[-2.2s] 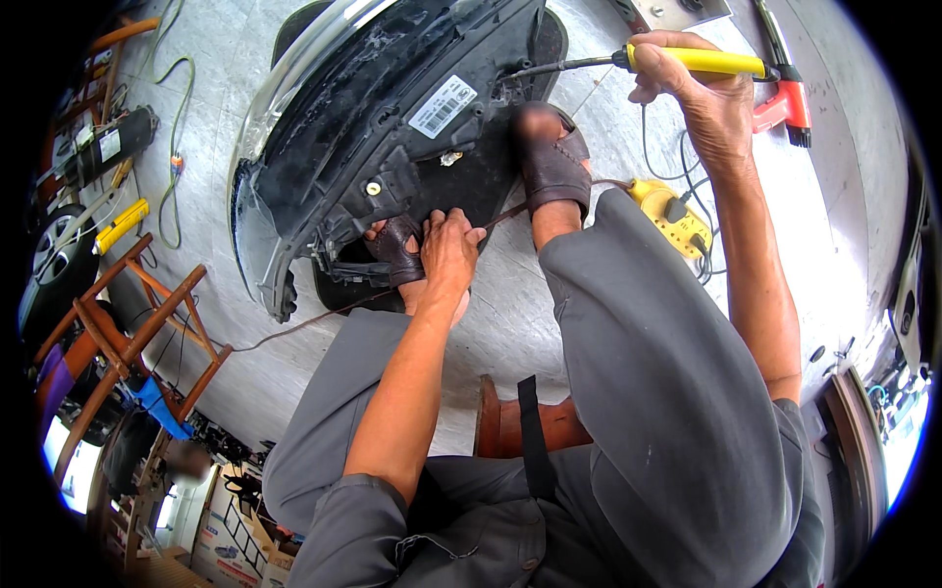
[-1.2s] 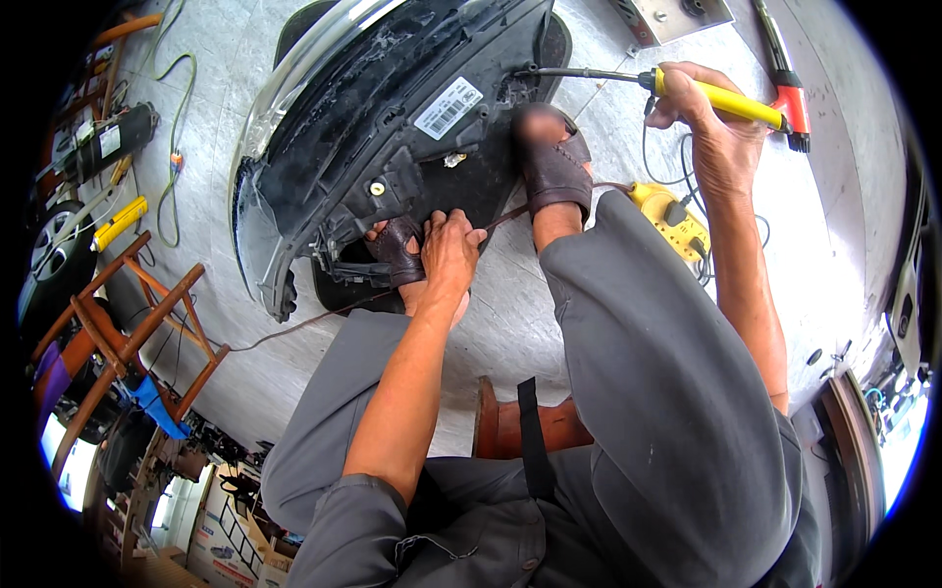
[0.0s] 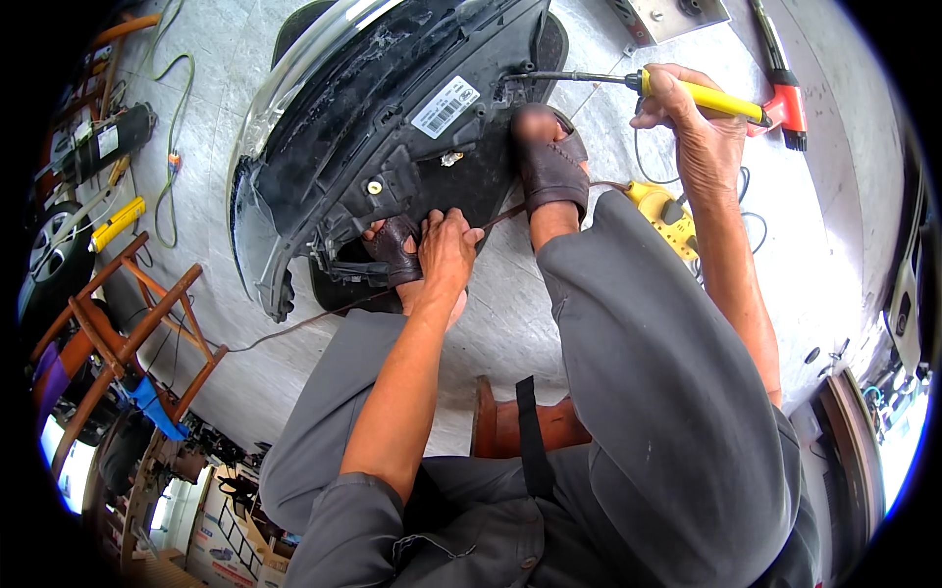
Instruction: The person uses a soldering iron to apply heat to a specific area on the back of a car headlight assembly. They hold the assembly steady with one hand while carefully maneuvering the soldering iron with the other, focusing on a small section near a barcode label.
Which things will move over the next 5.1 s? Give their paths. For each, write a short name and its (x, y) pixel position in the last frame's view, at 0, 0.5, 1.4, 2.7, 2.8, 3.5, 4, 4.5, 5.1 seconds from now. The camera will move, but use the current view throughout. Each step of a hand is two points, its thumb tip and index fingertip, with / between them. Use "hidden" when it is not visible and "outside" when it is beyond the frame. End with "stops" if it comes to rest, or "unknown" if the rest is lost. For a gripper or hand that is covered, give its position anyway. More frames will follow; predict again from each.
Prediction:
right hand: (659, 80)/(651, 71) (665, 89)/(656, 77) (643, 91)/(638, 76) (642, 81)/(636, 64) (640, 78)/(634, 61) (643, 71)/(638, 60) (658, 72)/(653, 64) (647, 75)/(642, 63) (664, 79)/(659, 68)

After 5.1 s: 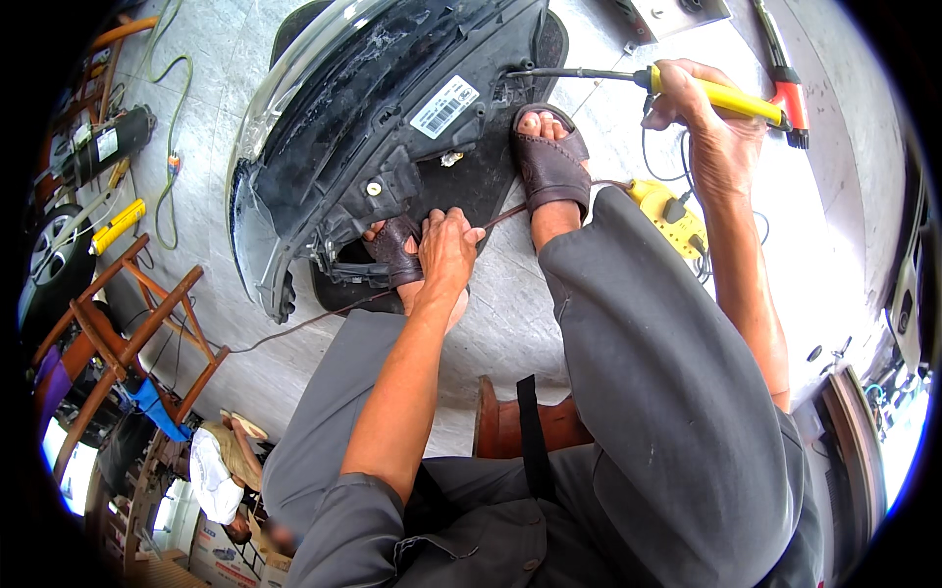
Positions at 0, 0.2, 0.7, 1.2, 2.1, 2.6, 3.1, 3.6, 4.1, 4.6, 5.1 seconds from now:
yellow-handled soldering iron: (661, 79) (647, 88) (663, 81) (659, 91) (664, 104) (652, 100) (653, 105) (651, 118) (651, 112) (668, 121) (665, 135)
right hand: (667, 76)/(660, 65) (655, 83)/(649, 71) (674, 77)/(663, 68) (672, 85)/(663, 82) (677, 99)/(669, 95) (664, 97)/(657, 91) (665, 102)/(660, 93) (668, 117)/(658, 110) (665, 108)/(656, 101) (680, 120)/(675, 111) (668, 145)/(677, 121)

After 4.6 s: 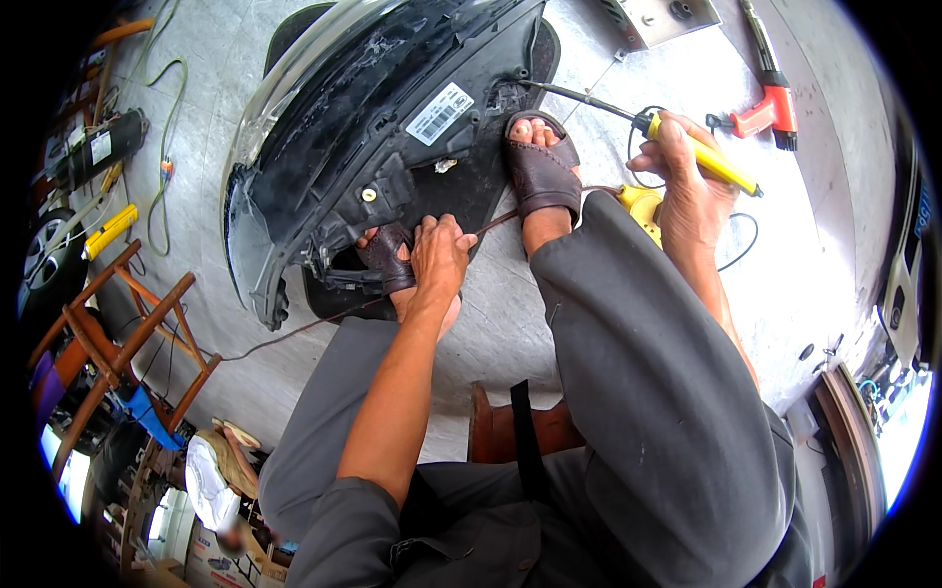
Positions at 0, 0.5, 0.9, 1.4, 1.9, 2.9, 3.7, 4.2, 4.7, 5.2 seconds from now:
yellow-handled soldering iron: (656, 128) (654, 141) (631, 137) (624, 140) (785, 155) hidden (790, 141) (723, 149) (706, 125) (697, 144)
left hand: (469, 238)/(456, 237) (469, 238)/(456, 237) (470, 238)/(457, 237) (469, 238)/(458, 236) (475, 237)/(457, 232) (515, 169)/(515, 155) (491, 108)/(494, 101) (493, 109)/(495, 106) (487, 115)/(492, 112) (487, 114)/(494, 110)
right hand: (669, 126)/(664, 117) (657, 151)/(665, 127) (617, 141)/(638, 117) (583, 125)/(612, 112) (809, 185)/(797, 136) unknown

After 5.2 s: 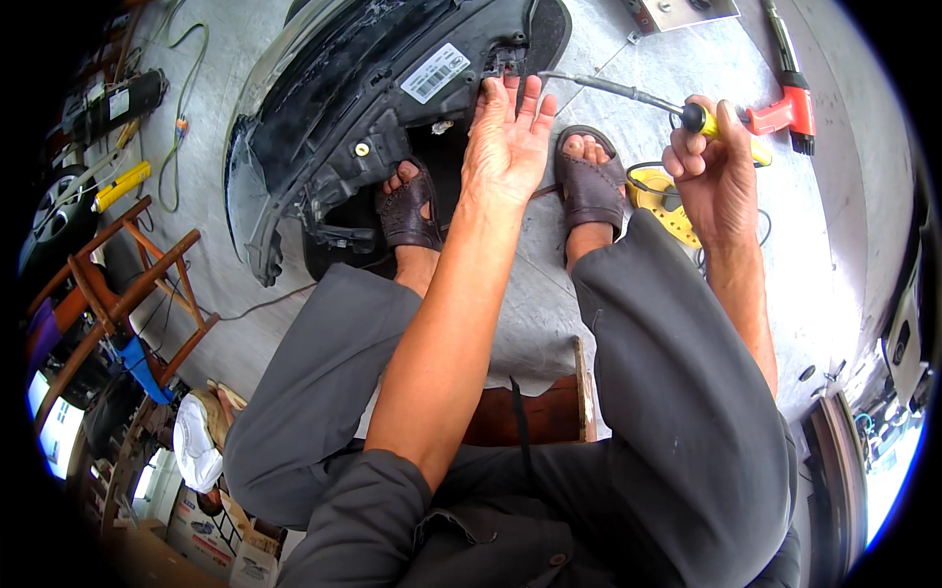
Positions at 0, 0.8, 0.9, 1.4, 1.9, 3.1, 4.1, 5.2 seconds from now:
yellow-handled soldering iron: (702, 121) (689, 113) (687, 113) (668, 114) (636, 116) (678, 119) stops
right hand: (731, 109)/(688, 98) (716, 109)/(679, 94) (714, 111)/(679, 94) (685, 116)/(661, 96) (642, 129)/(630, 101) (698, 119)/(673, 103) stops

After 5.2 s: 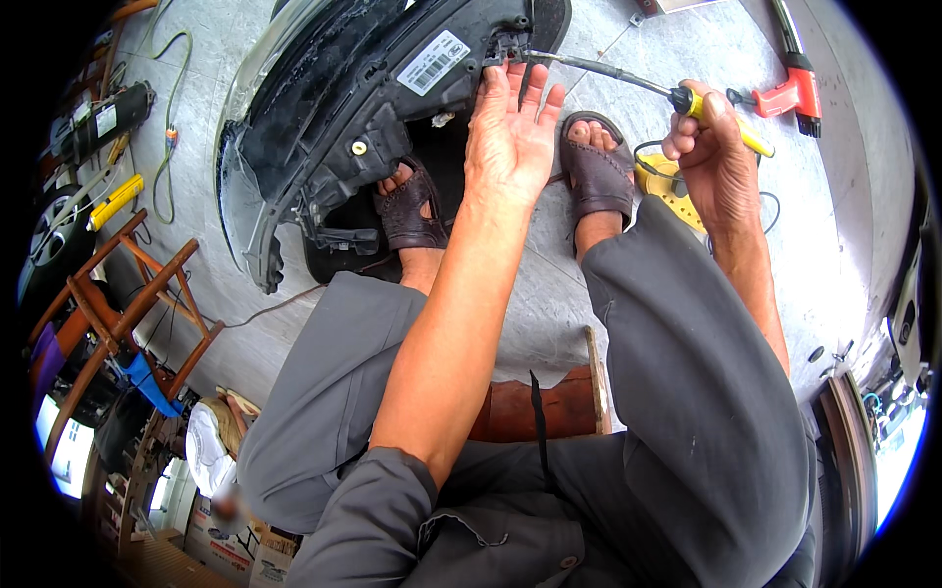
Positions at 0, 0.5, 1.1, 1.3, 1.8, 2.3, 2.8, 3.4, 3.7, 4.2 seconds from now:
yellow-handled soldering iron: (692, 103) (694, 102) (693, 103) (692, 102) (648, 86) stops
right hand: (717, 102)/(681, 85) (719, 101)/(681, 84) (719, 104)/(683, 84) (716, 103)/(681, 84) (661, 92)/(641, 70) (657, 86)/(639, 68) (668, 87)/(648, 68) (662, 89)/(641, 70) stops

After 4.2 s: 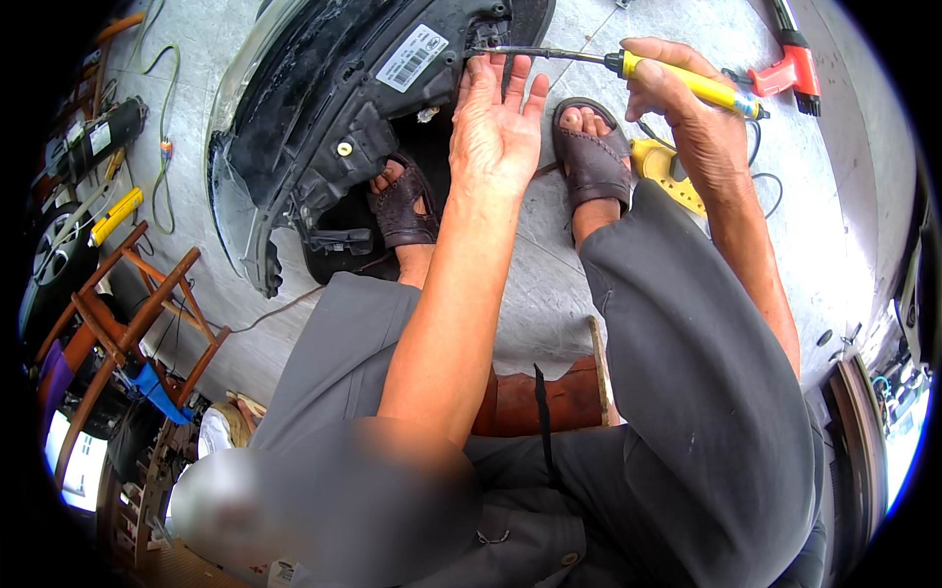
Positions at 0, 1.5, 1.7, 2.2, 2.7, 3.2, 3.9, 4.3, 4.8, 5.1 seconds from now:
right hand: (646, 68)/(627, 48) (632, 67)/(617, 47) stops

